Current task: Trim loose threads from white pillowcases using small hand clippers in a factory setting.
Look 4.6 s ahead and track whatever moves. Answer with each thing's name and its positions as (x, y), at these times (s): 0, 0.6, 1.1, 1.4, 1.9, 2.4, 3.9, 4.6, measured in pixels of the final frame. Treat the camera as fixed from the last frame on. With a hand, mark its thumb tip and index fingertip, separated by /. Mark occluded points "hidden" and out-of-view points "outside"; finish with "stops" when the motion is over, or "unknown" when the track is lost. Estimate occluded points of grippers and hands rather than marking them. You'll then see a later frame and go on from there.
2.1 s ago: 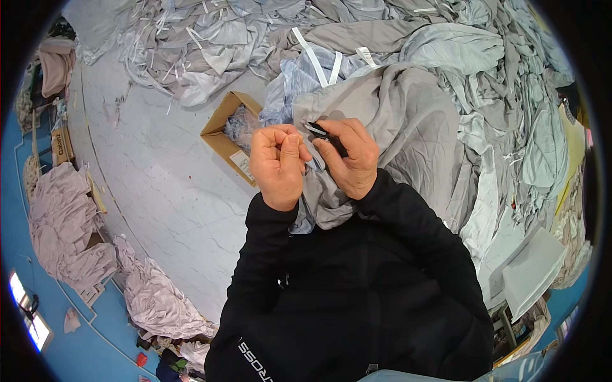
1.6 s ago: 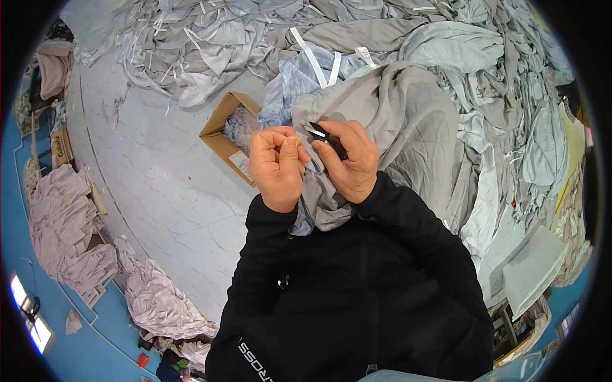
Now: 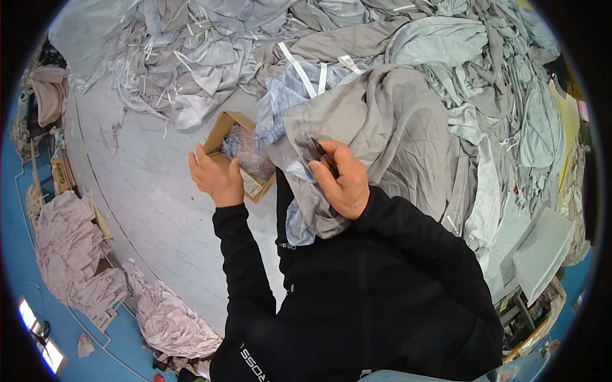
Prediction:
black thread clippers: (323, 156) (318, 166) (318, 164) (318, 163) (316, 165) (319, 165) hidden (314, 71)
gray and pale blue bedding cover: (378, 134) (386, 130) (378, 125) (380, 128) (379, 130) (377, 127) (368, 129) (348, 156)
left hand: (223, 155)/(207, 146) (317, 104)/(313, 100) (205, 120)/(211, 125) (206, 164)/(202, 167) (247, 129)/(240, 121) (269, 114)/(266, 115) (244, 140)/(245, 143) (311, 160)/(293, 147)
right hand: (313, 165)/(319, 146) (312, 172)/(316, 154) (313, 172)/(317, 155) (314, 174)/(318, 156) (311, 174)/(315, 155) (313, 175)/(317, 155) (279, 148)/(276, 149) (303, 86)/(302, 73)

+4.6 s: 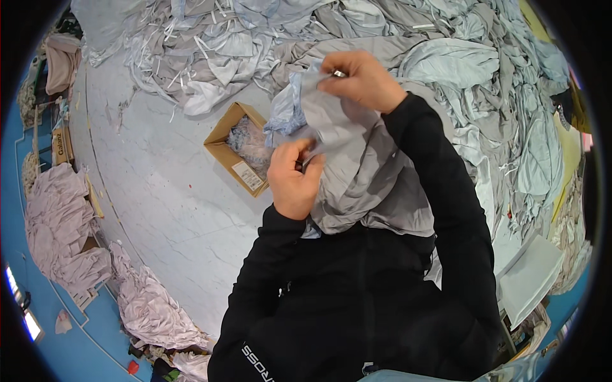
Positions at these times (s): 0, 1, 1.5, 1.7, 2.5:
black thread clippers: (338, 74) (466, 180) (472, 179) (475, 179) (456, 207)
gray and pale blue bedding cover: (359, 158) (413, 161) (413, 164) (409, 165) (405, 167)
left hand: (323, 158)/(307, 143) (367, 188)/(384, 189) (362, 189)/(377, 188) (357, 193)/(374, 195) (364, 200)/(374, 202)
right hand: (325, 86)/(325, 74) (473, 171)/(462, 159) (462, 170)/(464, 159) (466, 170)/(468, 159) (437, 199)/(455, 184)

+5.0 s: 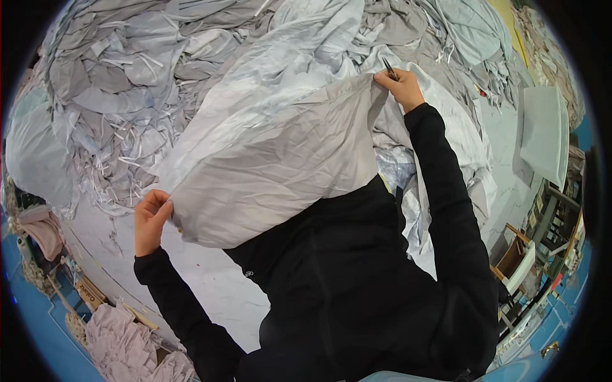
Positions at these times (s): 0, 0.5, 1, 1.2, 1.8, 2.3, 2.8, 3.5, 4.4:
black thread clippers: (391, 73) (395, 69) (397, 67) (399, 70) (404, 72) (321, 103) (317, 101) (290, 121) (291, 120)
gray and pale blue bedding cover: (282, 138) (308, 120) (309, 118) (306, 122) (292, 126) (282, 111) (264, 113) stops
left hand: (171, 201)/(172, 201) (260, 139)/(258, 142) (256, 128)/(256, 128) (255, 122)/(258, 121) (253, 131)/(242, 129) (274, 124)/(271, 118) (286, 118)/(280, 118) (277, 125)/(274, 125) (263, 132)/(262, 135)
right hand: (377, 76)/(378, 79) (382, 68)/(383, 76) (383, 69)/(384, 75) (385, 69)/(388, 77) (388, 72)/(390, 79) (312, 104)/(308, 97) (308, 104)/(303, 95) (306, 129)/(291, 110) (302, 126)/(293, 110)

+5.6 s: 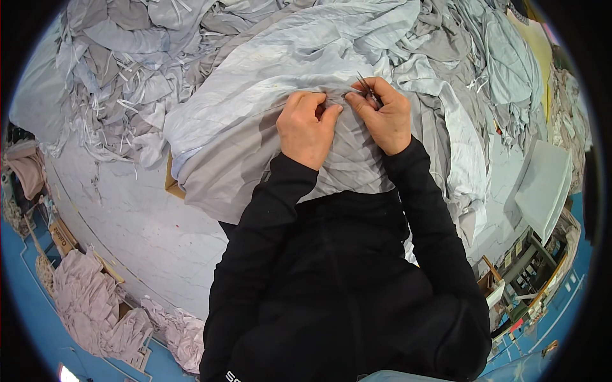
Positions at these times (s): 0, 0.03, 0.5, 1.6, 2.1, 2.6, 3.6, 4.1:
black thread clippers: (369, 92) (369, 92) (355, 117) (331, 112) (332, 110) (378, 86) (451, 113) (435, 105)
gray and pale blue bedding cover: (306, 86) (306, 86) (303, 90) (302, 93) (300, 92) (283, 113) (331, 109) (330, 116)
left hand: (334, 110)/(322, 97) (335, 109)/(323, 96) (312, 107)/(311, 111) (315, 111)/(314, 111) (309, 114)/(307, 111) (149, 203)/(141, 203) (337, 151)/(334, 138) (242, 179)/(227, 179)
right hand: (350, 98)/(356, 88) (350, 98)/(357, 88) (346, 123)/(346, 102) (343, 122)/(339, 105) (343, 119)/(340, 103) (361, 103)/(369, 84) (432, 129)/(443, 126) (418, 113)/(416, 110)

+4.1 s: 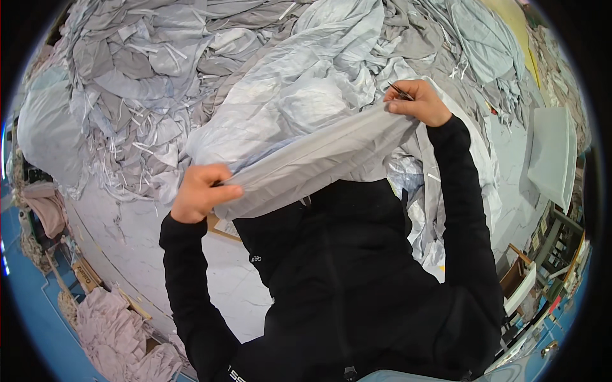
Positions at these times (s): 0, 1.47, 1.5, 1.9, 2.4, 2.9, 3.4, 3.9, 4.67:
black thread clippers: (402, 94) (349, 115) (349, 115) (350, 119) (348, 129) (329, 127) (333, 125) (307, 134) (315, 121)
gray and pale blue bedding cover: (306, 124) (307, 103) (307, 103) (312, 106) (311, 113) (287, 123) (270, 133) (268, 132) (275, 128)
left hand: (241, 188)/(229, 191) (317, 126)/(318, 120) (318, 126)/(318, 121) (314, 128)/(311, 128) (278, 126)/(278, 131) (169, 166)/(171, 169) (177, 186)/(165, 179) (261, 165)/(256, 153) (237, 151)/(236, 156)
right hand: (388, 105)/(387, 103) (336, 122)/(340, 111) (336, 122)/(340, 110) (339, 125)/(343, 110) (341, 136)/(346, 119) (324, 133)/(325, 116) (327, 129)/(328, 113) (303, 143)/(299, 124) (310, 131)/(311, 114)

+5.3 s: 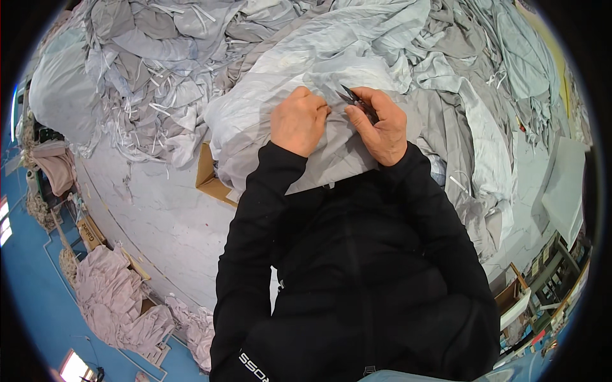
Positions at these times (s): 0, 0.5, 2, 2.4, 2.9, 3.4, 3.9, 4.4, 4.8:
black thread clippers: (359, 102) (360, 104) (354, 121) (361, 117) (360, 116) (314, 95) stops
gray and pale blue bedding cover: (320, 88) (321, 97) (318, 97) (304, 111) (304, 111) (295, 110) (291, 114) stops
left hand: (326, 108)/(320, 101) (302, 100)/(306, 104) (309, 110)/(316, 118) (189, 186)/(192, 188) (271, 142)/(269, 127) (278, 135)/(276, 134) (252, 134)/(248, 132) (273, 140)/(274, 135) (267, 143)/(270, 141)
right hand: (350, 110)/(355, 92) (351, 110)/(355, 93) (348, 124)/(351, 109) (354, 122)/(357, 104) (351, 120)/(352, 102) (316, 105)/(320, 87) (310, 111)/(315, 92) stops

